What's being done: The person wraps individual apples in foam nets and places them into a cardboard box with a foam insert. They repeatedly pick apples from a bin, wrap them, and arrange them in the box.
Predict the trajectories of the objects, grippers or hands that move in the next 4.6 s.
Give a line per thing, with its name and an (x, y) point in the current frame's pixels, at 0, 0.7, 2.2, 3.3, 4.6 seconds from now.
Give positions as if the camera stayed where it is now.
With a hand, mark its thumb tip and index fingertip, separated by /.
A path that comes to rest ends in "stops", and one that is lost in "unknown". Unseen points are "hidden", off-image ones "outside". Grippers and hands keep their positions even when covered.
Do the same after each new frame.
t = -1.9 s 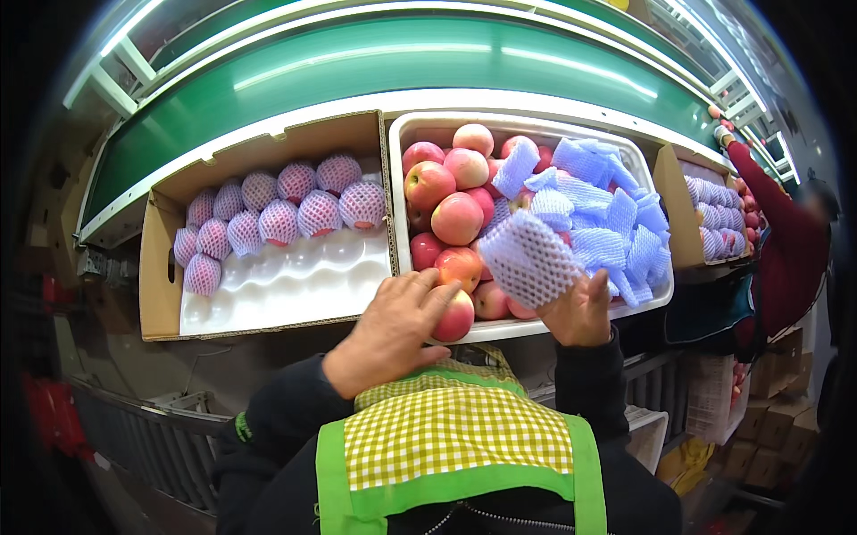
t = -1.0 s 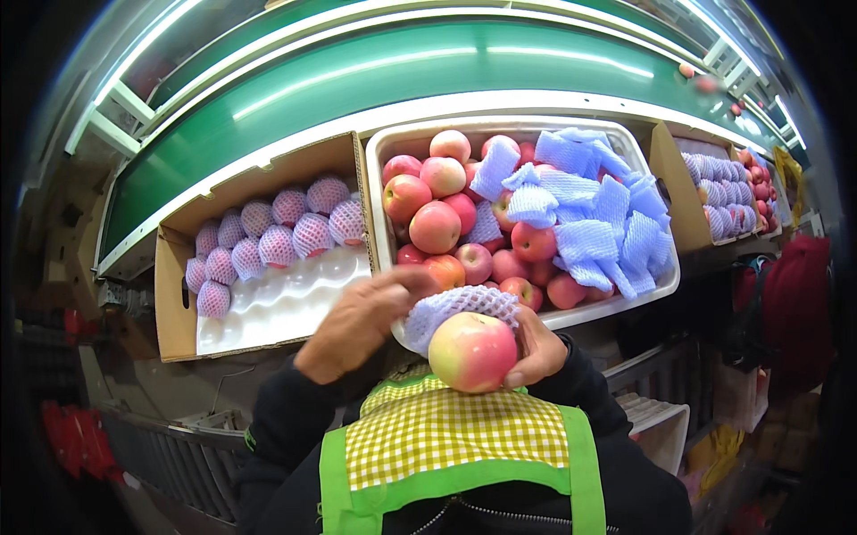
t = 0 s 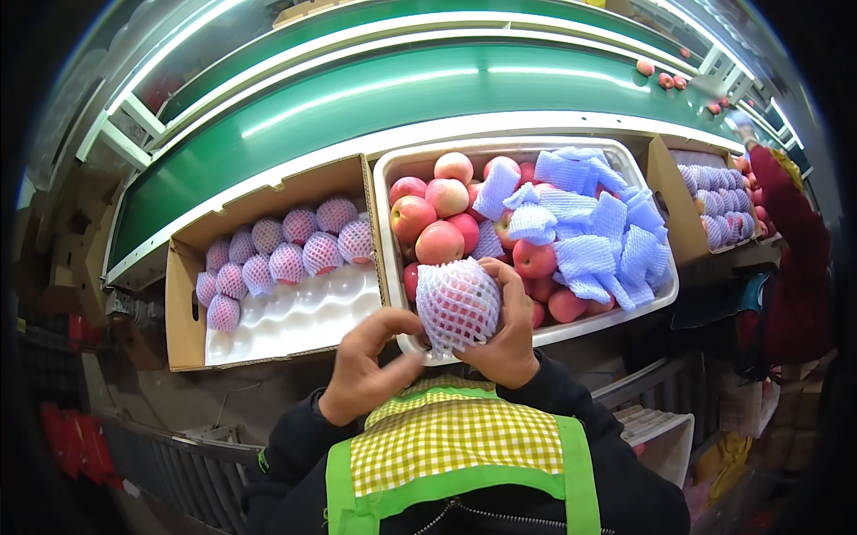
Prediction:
red and yellow apple: (458, 308) (410, 315) (263, 311) (260, 307) (248, 305)
lavender foam net: (458, 305) (410, 315) (263, 311) (260, 307) (248, 305)
left hand: (420, 359)/(421, 324) (427, 338)/(397, 274) (240, 305)/(213, 304) (248, 305)/(261, 307) (318, 284)/(318, 255)
right hand: (446, 339)/(485, 263) (420, 339)/(421, 280) (262, 310)/(274, 306) (271, 308)/(280, 292) (546, 236)/(546, 219)

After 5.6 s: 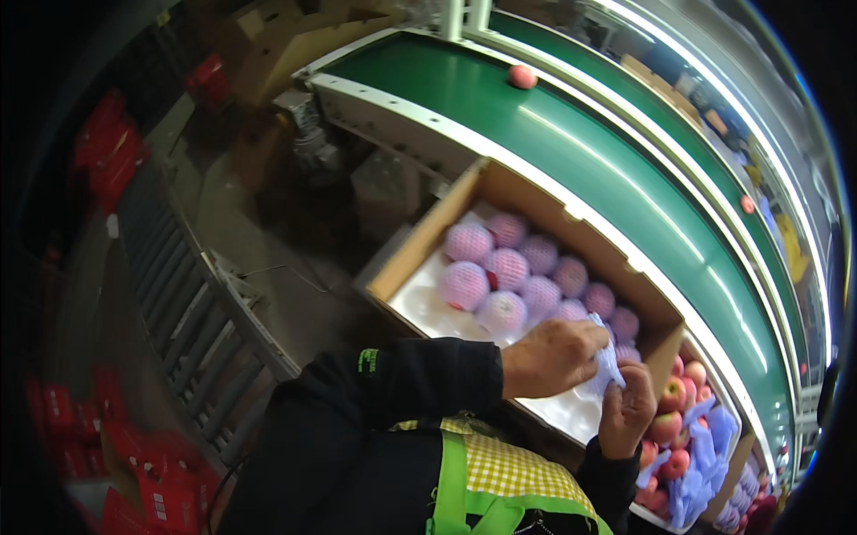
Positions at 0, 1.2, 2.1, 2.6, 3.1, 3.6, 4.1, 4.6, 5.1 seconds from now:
pink and pale yellow apple: (522, 76) (522, 76) (395, 29) (416, 39) (546, 165) (628, 490) (651, 510) (725, 482) (714, 468)
lavender foam net: (604, 358) (465, 108) (494, 222) (492, 220) (547, 275) (609, 481) (641, 465) (711, 471) (692, 451)
left hand: (594, 364)/(600, 346) (428, 82)/(432, 74) (405, 47)/(403, 38) (417, 41)/(417, 43) (535, 173)/(566, 172) (564, 449)/(634, 450) (634, 440)/(631, 457) (686, 481)/(703, 481) (691, 453)/(689, 418)
right hand: (614, 391)/(620, 377) (497, 113)/(491, 109) (480, 244)/(507, 237) (472, 215)/(476, 227) (555, 275)/(550, 256) (598, 487)/(602, 433) outside/(646, 461) (691, 476)/(711, 452) (661, 475)/(708, 431)

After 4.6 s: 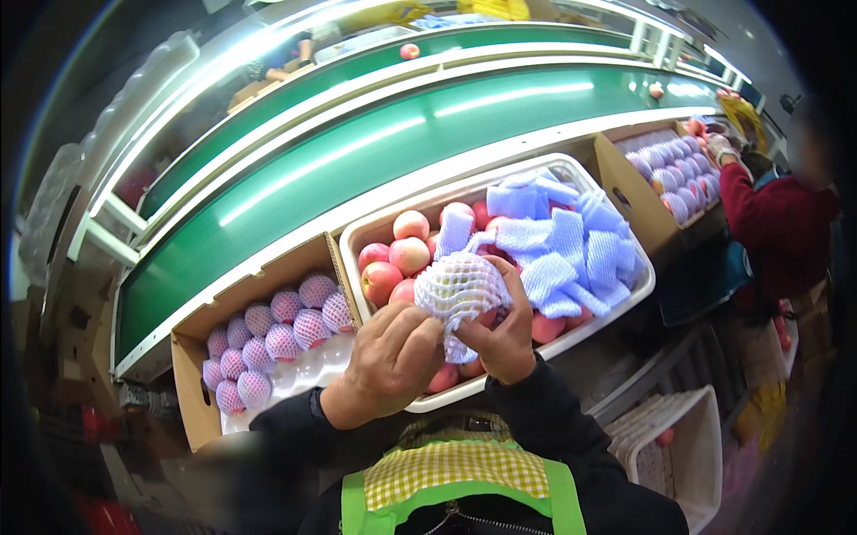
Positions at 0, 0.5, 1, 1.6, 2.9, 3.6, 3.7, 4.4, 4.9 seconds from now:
pink and pale yellow apple: (461, 294) (393, 321) (331, 348) (312, 356) (278, 376) stops
lavender foam net: (459, 294) (395, 318) (341, 347) (321, 354) (278, 376) stops
lavender foam net: (454, 230) (454, 230) (454, 230) (454, 230) (454, 230) (441, 249) (433, 286) (517, 302) (485, 315)
left hand: (434, 344)/(435, 329) (372, 334)/(364, 301) (309, 352)/(329, 326) (322, 374)/(309, 340) (294, 388)/(301, 372) (380, 345)/(366, 309) (444, 330)/(421, 285) (504, 311)/(496, 301) (450, 321)/(420, 295)
right hand: (447, 328)/(474, 264) (404, 370)/(407, 276) (357, 359)/(347, 317) (338, 358)/(342, 318) (375, 381)/(365, 358) (449, 265)/(449, 252) (444, 298)/(441, 285) (512, 350)/(504, 329) (512, 289)/(470, 305)

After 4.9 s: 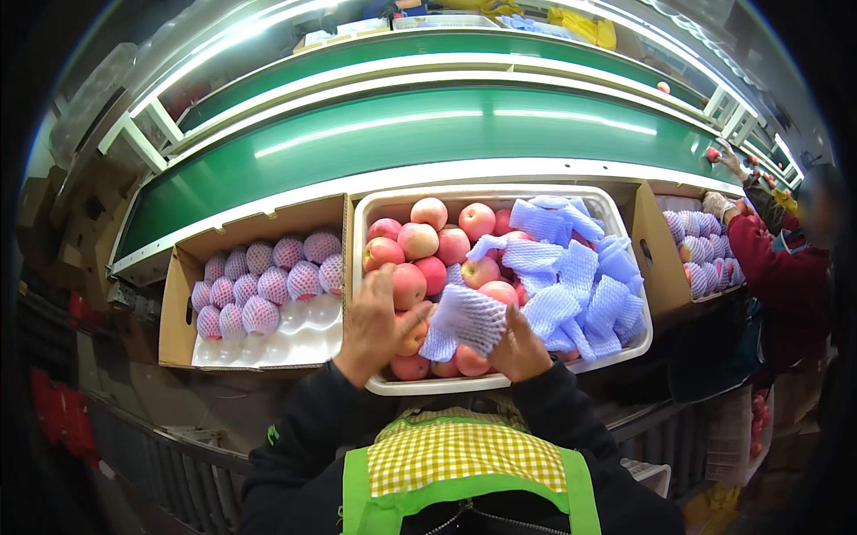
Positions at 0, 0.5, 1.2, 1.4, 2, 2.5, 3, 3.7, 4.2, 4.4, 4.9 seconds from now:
orange-red apple: (406, 286) (438, 318) (442, 334) (437, 291) (405, 327) (355, 332) (302, 314) stops
lavender foam net: (465, 321) (454, 299) (398, 313) (431, 288) (400, 322) (349, 332) (299, 314) stops
left hand: (431, 315)/(410, 281) (419, 334)/(421, 287) (379, 321)/(380, 306) (407, 340)/(402, 325) (376, 295)/(410, 300) (341, 341)/(336, 304) (289, 306)/(297, 307) (297, 336)/(308, 299) (298, 340)/(298, 298) (297, 333)/(295, 296) (294, 339)/(298, 298)
right hand: (501, 304)/(456, 306) (433, 335)/(428, 300) (453, 347)/(424, 296) (421, 326)/(448, 259) (419, 357)/(397, 292) (386, 346)/(389, 303) (387, 364)/(381, 328) (401, 374)/(395, 345) (398, 377)/(392, 348) (395, 379)/(387, 352) (391, 384)/(385, 358)

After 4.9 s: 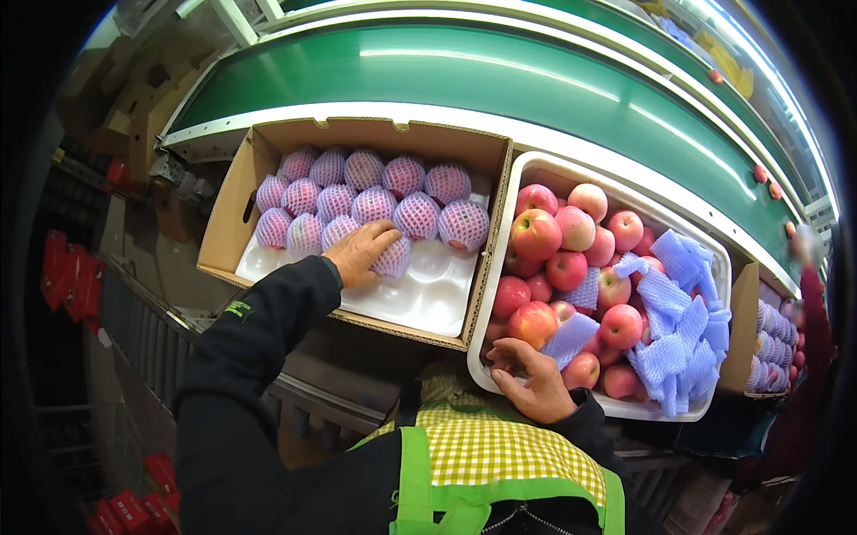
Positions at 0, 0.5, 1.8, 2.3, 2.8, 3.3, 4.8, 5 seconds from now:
orange-red apple: (388, 253) (386, 253) (383, 278) (393, 271) (388, 236) (391, 256) (394, 253) (388, 249)
lavender foam net: (388, 253) (386, 253) (383, 278) (393, 271) (388, 236) (391, 256) (394, 253) (388, 249)
left hand: (377, 276)/(398, 231) (372, 277)/(392, 228) (383, 295)/(381, 238) (382, 264)/(395, 244) (374, 238)/(386, 235) (391, 256)/(400, 255) (378, 281)/(390, 265) (376, 274)/(384, 255)
right hand: (495, 376)/(498, 345) (495, 377)/(494, 348) (404, 284)/(402, 251) (406, 257)/(418, 228) (389, 233)/(403, 211) (392, 258)/(399, 227) (414, 239)/(423, 246) (402, 249)/(410, 251)

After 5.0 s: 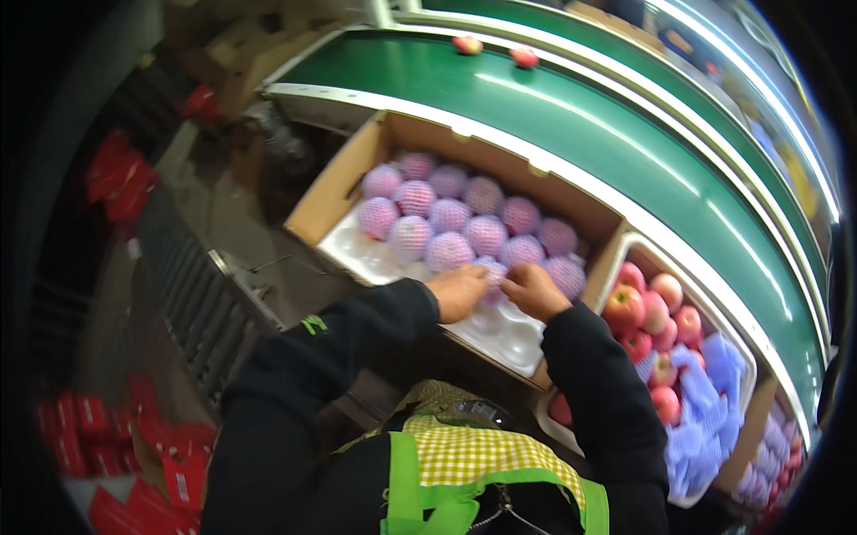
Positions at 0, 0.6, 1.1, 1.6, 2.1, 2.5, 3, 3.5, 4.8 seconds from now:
red and yellow apple: (467, 44) (467, 44) (467, 44) (467, 44) (408, 61) (411, 67) (375, 76) (337, 88) (447, 112)
red apple: (524, 58) (524, 58) (524, 58) (524, 58) (524, 58) (447, 69) (384, 58) (357, 66) (529, 156)
left hand: (469, 298)/(482, 282) (325, 303)/(329, 293) (289, 136)/(294, 129) (357, 49)/(349, 39) (358, 45)/(357, 28) (377, 46)/(385, 27) (363, 46)/(364, 30) (339, 49)/(337, 41) (369, 56)/(386, 77)
right hand: (501, 283)/(505, 286) (478, 313)/(480, 301) (407, 267)/(413, 259) (391, 179)/(398, 179) (385, 154)/(393, 153) (378, 135)/(384, 136) (362, 143)/(374, 144) (329, 86)/(342, 88) (439, 92)/(447, 96)

